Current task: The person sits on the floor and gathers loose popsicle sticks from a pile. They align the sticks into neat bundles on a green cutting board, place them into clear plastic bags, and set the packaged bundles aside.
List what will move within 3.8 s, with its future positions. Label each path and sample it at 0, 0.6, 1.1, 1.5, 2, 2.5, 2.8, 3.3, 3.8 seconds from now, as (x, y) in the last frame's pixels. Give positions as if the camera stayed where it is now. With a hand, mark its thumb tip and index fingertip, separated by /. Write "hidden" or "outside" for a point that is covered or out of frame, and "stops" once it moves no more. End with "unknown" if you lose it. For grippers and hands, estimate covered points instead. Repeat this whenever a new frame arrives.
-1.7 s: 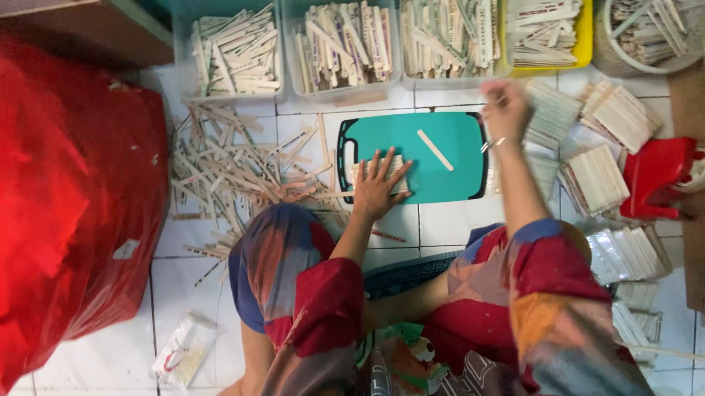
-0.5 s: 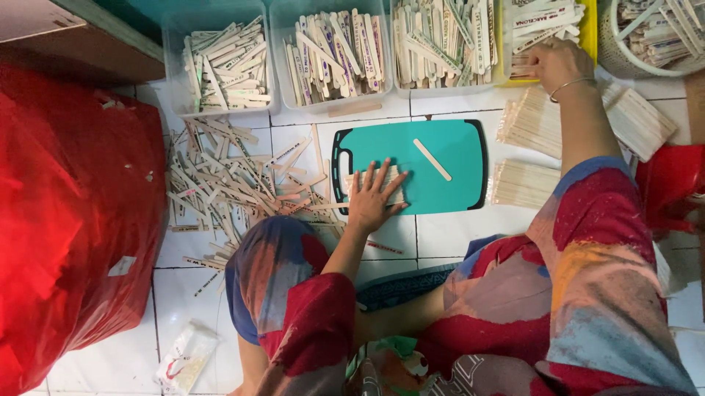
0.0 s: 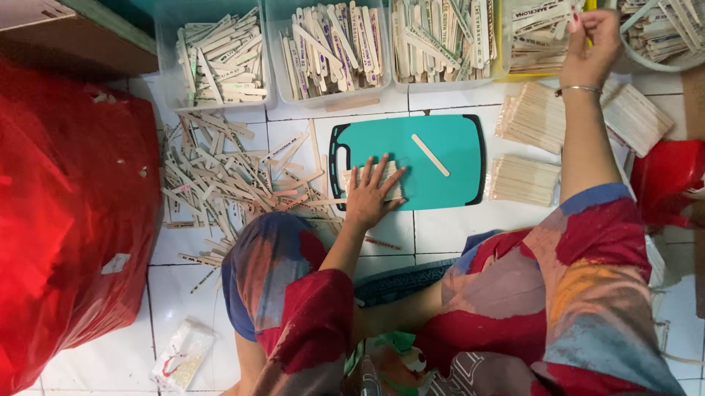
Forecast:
clear bag filled with popsicle sticks: (372, 184) (373, 174) (372, 173) (371, 174) (369, 175) (365, 176) (367, 172) (382, 169) (381, 168)
printed popsicle stick: (576, 15) (434, 154) (414, 178) (411, 182) (402, 187) (390, 188) (390, 186) (403, 180) (392, 182)
left hand: (406, 200)/(403, 165) (391, 195)/(384, 157) (391, 190)/(384, 156) (393, 191)/(382, 156) (395, 191)/(388, 159) (394, 191)/(387, 157) (381, 195)/(381, 158) (373, 194)/(387, 163) (380, 193)/(386, 161)
right hand: (575, 21)/(579, 19) (448, 155)/(436, 147) (441, 168)/(433, 170) (436, 172)/(431, 176) (419, 181)/(417, 180) (410, 184)/(407, 161) (411, 183)/(405, 175) (424, 174)/(421, 169) (414, 174)/(417, 157)

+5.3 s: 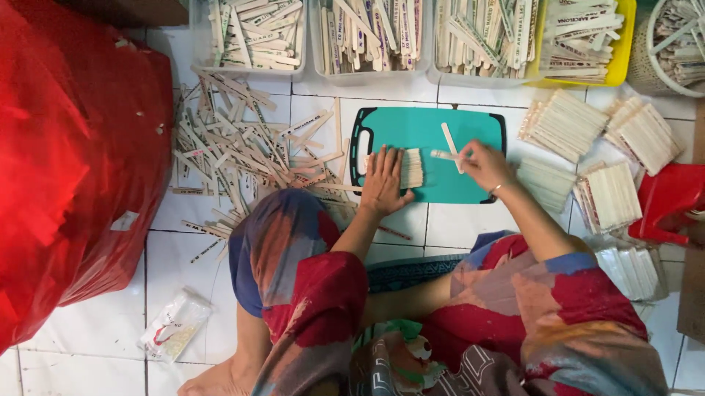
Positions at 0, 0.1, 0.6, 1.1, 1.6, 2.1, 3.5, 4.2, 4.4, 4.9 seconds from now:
clear bag filled with popsicle sticks: (395, 168) (396, 170) (396, 174) (395, 173) (420, 175) (400, 157) (395, 163) stops
plain popsicle stick: (453, 147) (453, 147) (453, 147) (453, 147) (453, 147) (450, 144) (413, 171) (414, 170) (413, 170) (436, 174)
printed popsicle stick: (449, 156) (444, 168) (419, 161) hidden hidden hidden hidden hidden hidden hidden
left hand: (409, 195)/(402, 149) (408, 197)/(402, 150) (404, 203)/(411, 156) (406, 199)/(414, 158) (419, 178)/(416, 173) (414, 183)/(417, 184) (407, 175)/(405, 146) (408, 175)/(403, 149) (409, 177)/(402, 152) (402, 172)/(403, 153)
right hand: (462, 161)/(461, 153) (452, 173)/(454, 164) (429, 161)/(434, 160) (419, 165)/(423, 145) (437, 174)/(437, 173) (450, 149)/(450, 142) (426, 174)/(427, 174) (422, 174)/(424, 176) (421, 171)/(427, 174) (455, 175)/(458, 174)

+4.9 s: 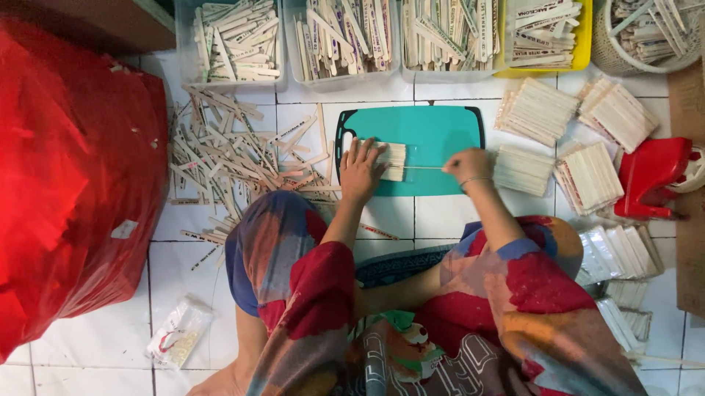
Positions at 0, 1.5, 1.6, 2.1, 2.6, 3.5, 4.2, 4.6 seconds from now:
clear bag filled with popsicle sticks: (379, 161) (410, 177) (412, 170) (413, 158) (413, 159) (426, 159) (467, 173) (482, 180)
left hand: (386, 166)/(385, 149) (406, 173)/(403, 172) (407, 170)/(403, 167) (393, 158)/(394, 155) (398, 161)/(396, 147) (419, 156)/(409, 159) (454, 174)/(449, 180) (471, 180)/(464, 187)
right hand: (441, 167)/(443, 166) (425, 177)/(422, 172) (426, 176)/(423, 170) (424, 157)/(434, 151) (430, 157)/(436, 144) (662, 222)/(669, 204) (670, 223)/(688, 221) (648, 225)/(655, 224)

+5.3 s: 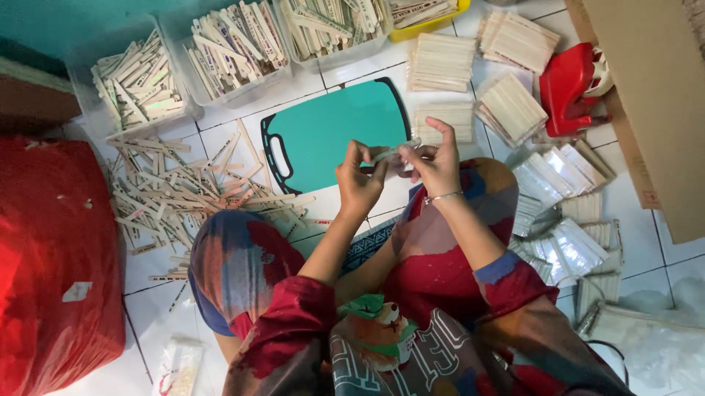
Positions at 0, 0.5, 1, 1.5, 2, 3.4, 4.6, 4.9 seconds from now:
clear bag filled with popsicle sticks: (392, 158) (387, 167) (379, 171) (391, 158) (403, 154) hidden hidden hidden
piece of clear tape: (409, 146) (386, 164) hidden hidden hidden hidden hidden hidden
handful of loose popsicle sticks: hidden hidden hidden hidden hidden (218, 195) (150, 174) (159, 174)
left hand: (389, 158)/(369, 162) (384, 172)/(374, 179) (379, 172)/(361, 175) (385, 167)/(363, 144) (399, 163)/(386, 146) (219, 261)/(167, 252) (170, 211)/(182, 208) (194, 366)/(192, 367)
right hand: (403, 149)/(428, 121) (392, 165)/(392, 161) (392, 168)/(388, 160) (403, 169)/(415, 161) (409, 182)/(410, 127) (251, 194)/(257, 185) (175, 200)/(166, 162) (182, 194)/(179, 167)

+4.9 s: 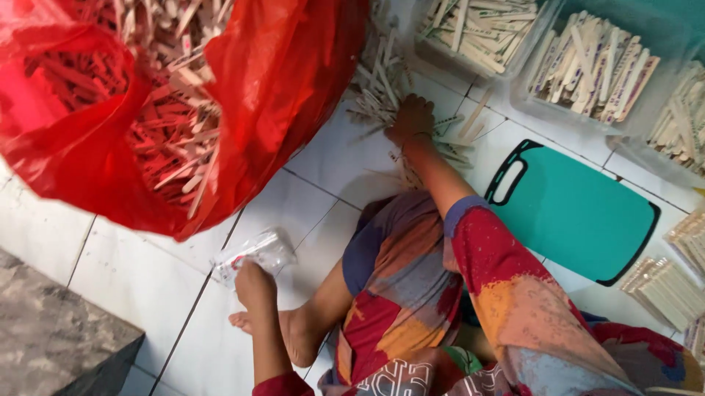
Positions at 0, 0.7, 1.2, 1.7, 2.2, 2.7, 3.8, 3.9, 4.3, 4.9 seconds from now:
printed pack of plastic bags: (253, 259) (261, 250) (269, 228) (299, 219) stops
empty clear plastic bag: hidden hidden hidden (337, 200) (559, 181) (596, 213) (580, 219) stops
handful of loose popsicle sticks: (394, 101) (430, 81) (396, 91) (381, 128) hidden hidden hidden hidden hidden hidden
bundle of popsicle sticks: hidden hidden hidden hidden hidden hidden (381, 105) (393, 96) (401, 138) (378, 127)
left hand: (261, 269)/(259, 267) (274, 243)/(264, 241) (257, 245)/(253, 253) (334, 193)/(306, 180) (540, 184)/(524, 177) (561, 198)/(531, 208) (384, 148)/(352, 128) (393, 162)/(346, 118) (401, 152)/(379, 114) (386, 139)/(371, 116)
right hand: (386, 131)/(407, 107) (405, 102)/(411, 95) (384, 120)/(396, 125) (374, 195)/(363, 156) (549, 180)/(550, 177) (611, 214)/(608, 212) (380, 146)/(393, 99) (384, 134)/(400, 100) (386, 145)/(395, 131) (415, 147)/(433, 112)

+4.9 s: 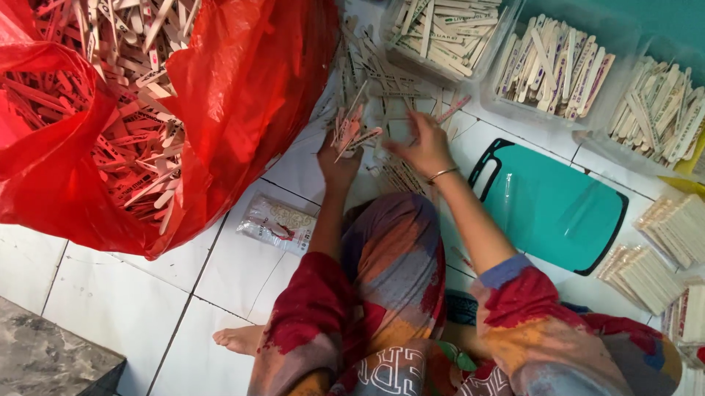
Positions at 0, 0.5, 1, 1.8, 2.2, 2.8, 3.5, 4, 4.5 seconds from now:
bundle of popsicle sticks: (351, 130) (333, 113) (343, 122) (351, 144) (338, 153) (346, 149) (328, 153) (337, 153) (353, 159)
left hand: (360, 142)/(344, 119) (354, 137)/(343, 132) (365, 131)/(352, 120) (362, 153)/(354, 140) (369, 152)/(356, 145) (360, 147)/(353, 144) (329, 145)/(321, 130) (351, 120)/(319, 133) (370, 150)/(359, 148)
right hand: (387, 148)/(403, 113) (398, 140)/(396, 129) (368, 146)/(378, 104) (379, 108)/(401, 71) (325, 162)/(324, 141) (351, 149)/(359, 145) (344, 136)/(334, 119) (352, 190)/(353, 132) (357, 191)/(349, 127)

